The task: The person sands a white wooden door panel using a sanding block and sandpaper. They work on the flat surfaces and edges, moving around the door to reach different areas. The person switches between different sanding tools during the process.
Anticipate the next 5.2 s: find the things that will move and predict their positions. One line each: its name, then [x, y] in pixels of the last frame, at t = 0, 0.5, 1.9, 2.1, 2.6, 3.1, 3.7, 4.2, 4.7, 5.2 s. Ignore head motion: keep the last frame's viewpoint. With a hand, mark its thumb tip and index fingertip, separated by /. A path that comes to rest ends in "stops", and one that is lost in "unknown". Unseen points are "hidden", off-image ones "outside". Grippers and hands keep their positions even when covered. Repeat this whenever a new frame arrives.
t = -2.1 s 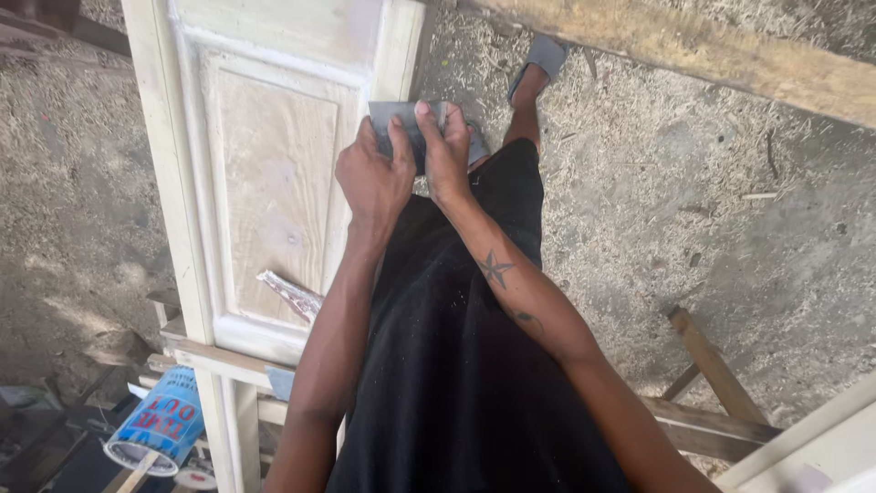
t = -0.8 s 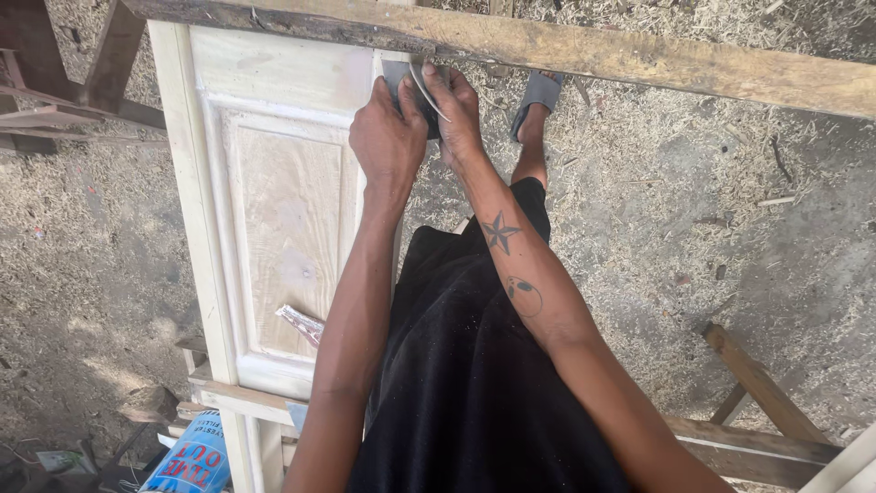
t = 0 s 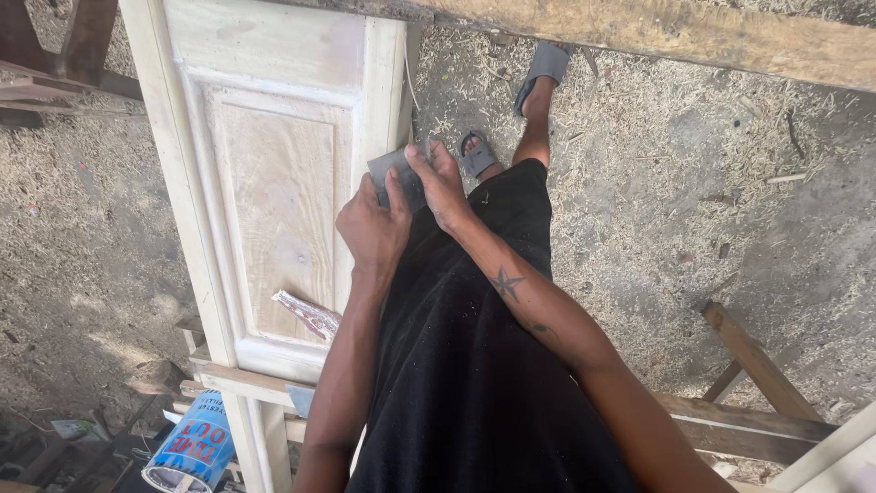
gray metal scraper plate: [398, 178] [407, 125] [417, 102] [430, 86] [469, 90] outside outside outside outside outside
left hand: [392, 174]/[386, 187] [400, 114]/[397, 134] [403, 88]/[385, 107] [412, 85]/[389, 87] [406, 48]/[373, 29] [382, 70]/[376, 80] [382, 86]/[366, 90] [383, 58]/[357, 50] outside outside
right hand: [411, 151]/[409, 151] [417, 97]/[412, 96] [430, 65]/[428, 70] [446, 54]/[443, 56] [505, 51]/[504, 54] outside outside outside outside outside

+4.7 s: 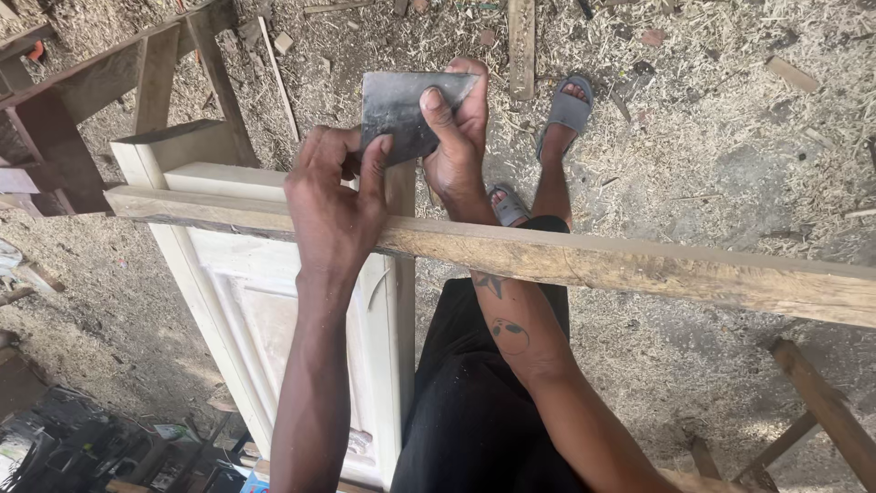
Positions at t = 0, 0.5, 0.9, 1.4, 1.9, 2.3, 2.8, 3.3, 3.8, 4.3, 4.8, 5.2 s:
gray metal scraper plate: [408, 114] [412, 133] [413, 163] [411, 126] [415, 170] [519, 148] [477, 298] [450, 371] [439, 403] [320, 395] [285, 324] [254, 412]
left hand: [387, 140]/[373, 146] [389, 160]/[376, 166] [391, 191]/[377, 197] [386, 154]/[377, 160] [372, 191]/[362, 195] [343, 285]/[307, 258] [421, 417]/[411, 395] [393, 371]/[338, 359] [376, 437]/[363, 434] [364, 423]/[349, 415] [357, 439]/[338, 436] [364, 447]/[345, 446]
right hand: [434, 97]/[455, 64] [435, 117]/[454, 87] [435, 147]/[451, 118] [436, 113]/[459, 81] [437, 158]/[449, 138] [535, 147]/[520, 136] [472, 302]/[473, 293] [445, 382]/[439, 366] [433, 416]/[427, 396] [315, 414]/[304, 385] [288, 348]/[288, 332] [245, 435]/[235, 415]

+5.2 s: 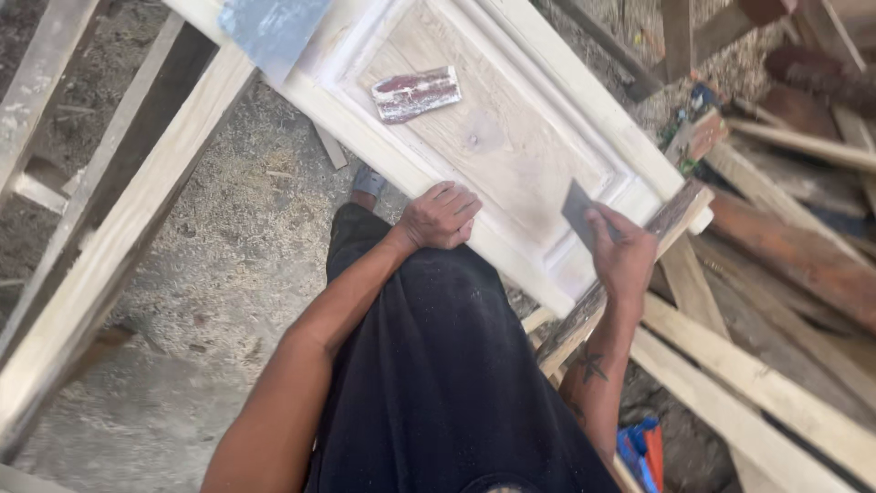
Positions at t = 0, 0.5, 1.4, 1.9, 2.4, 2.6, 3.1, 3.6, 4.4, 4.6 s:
gray metal scraper plate: [586, 218] [504, 218] [517, 202] [552, 179] [557, 176] stops
folded red sandpaper with printed backing: [416, 95] [416, 95] [416, 95] [416, 95] [407, 101] [418, 104] [458, 162] [505, 158] stops
left hand: [468, 223]/[477, 203] [462, 228]/[462, 207] [461, 218]/[456, 202] [441, 197]/[408, 161] [443, 196]/[408, 158] [444, 193]/[406, 157] [441, 192]/[408, 158] [448, 217]/[425, 182] [439, 212]/[421, 179] [437, 214]/[421, 181]
right hand: [590, 217]/[600, 209] [507, 217]/[512, 202] [509, 201]/[518, 183] [538, 175]/[561, 138] [397, 148]/[385, 108] [410, 152]/[393, 131] [455, 169]/[445, 159] [540, 148]/[538, 124] [577, 171]/[590, 152] [567, 173]/[576, 157]

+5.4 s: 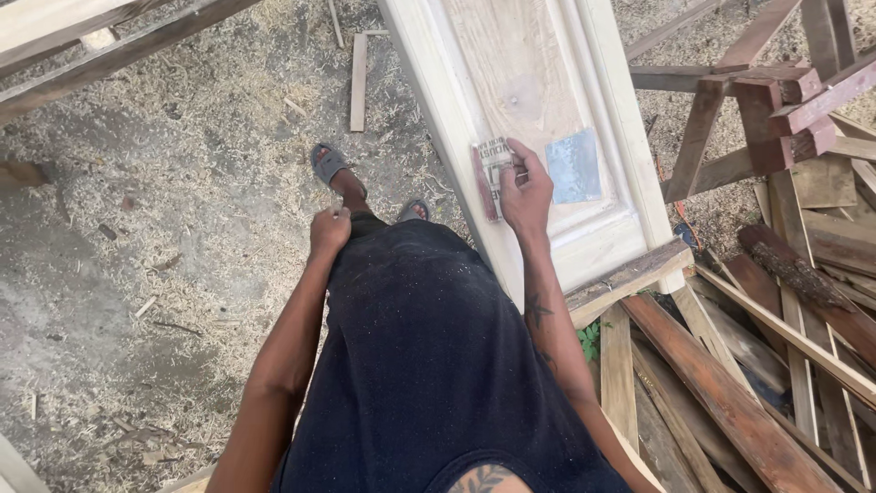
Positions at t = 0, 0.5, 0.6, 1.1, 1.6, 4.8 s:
folded red sandpaper with printed backing: [494, 175] [472, 173] [462, 172] [461, 117] outside [456, 161]
left hand: [346, 207]/[342, 212] [390, 167]/[389, 165] [415, 157]/[402, 153] [477, 129]/[422, 106] [439, 3]/outside [413, 60]/[430, 66]
right hand: [506, 167]/[510, 141] [473, 166]/[478, 159] [461, 167]/[474, 152] [426, 121]/[461, 82] outside [420, 155]/[450, 149]

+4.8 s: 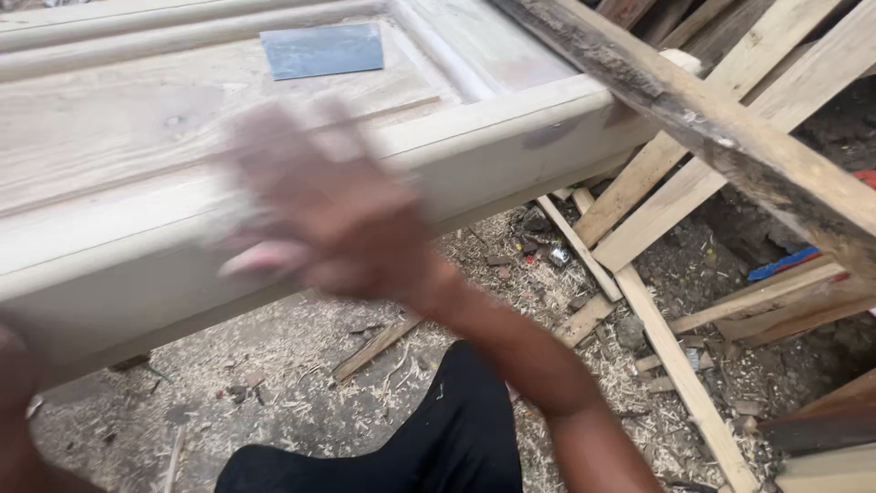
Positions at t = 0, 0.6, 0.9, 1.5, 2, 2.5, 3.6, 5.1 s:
folded red sandpaper with printed backing: [267, 199] [132, 270] [523, 111] [306, 191] outside outside outside outside
left hand: outside/[44, 284] outside outside outside unknown
right hand: [234, 273]/[229, 204] [73, 358]/[84, 253] [484, 148]/[474, 105] [211, 255]/[189, 193] outside outside outside outside

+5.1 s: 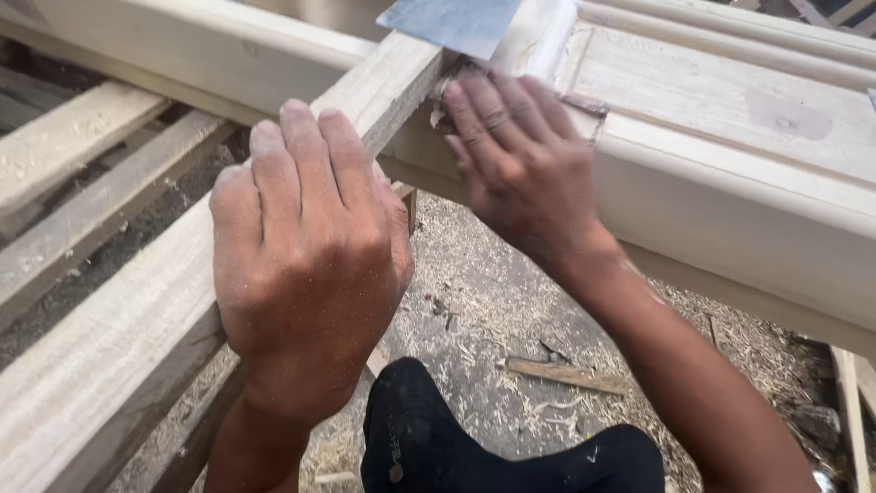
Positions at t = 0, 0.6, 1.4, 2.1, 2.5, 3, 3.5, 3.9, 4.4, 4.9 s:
gray metal scraper plate: [872, 99] [872, 99] [872, 99] [872, 99] [872, 99] [872, 99] outside outside outside hidden
folded red sandpaper with printed backing: [517, 110] [597, 155] [583, 138] [570, 113] [558, 110] [689, 136] [746, 143] stops
left hand: [352, 148]/[305, 106] [345, 138]/[302, 93] [341, 142]/[293, 99] [305, 164]/[291, 114] [315, 157]/[286, 111] [311, 166]/[293, 124] [289, 171]/[278, 135] [300, 169]/[287, 123] [304, 173]/[281, 115] [307, 166]/[286, 109]
right hand: [455, 143]/[460, 90] [508, 193]/[512, 130] [498, 184]/[498, 120] [540, 107]/[546, 91] [530, 91]/[535, 76] [741, 109]/[721, 111] outside [859, 144]/outside [848, 142]/outside [838, 127]/outside

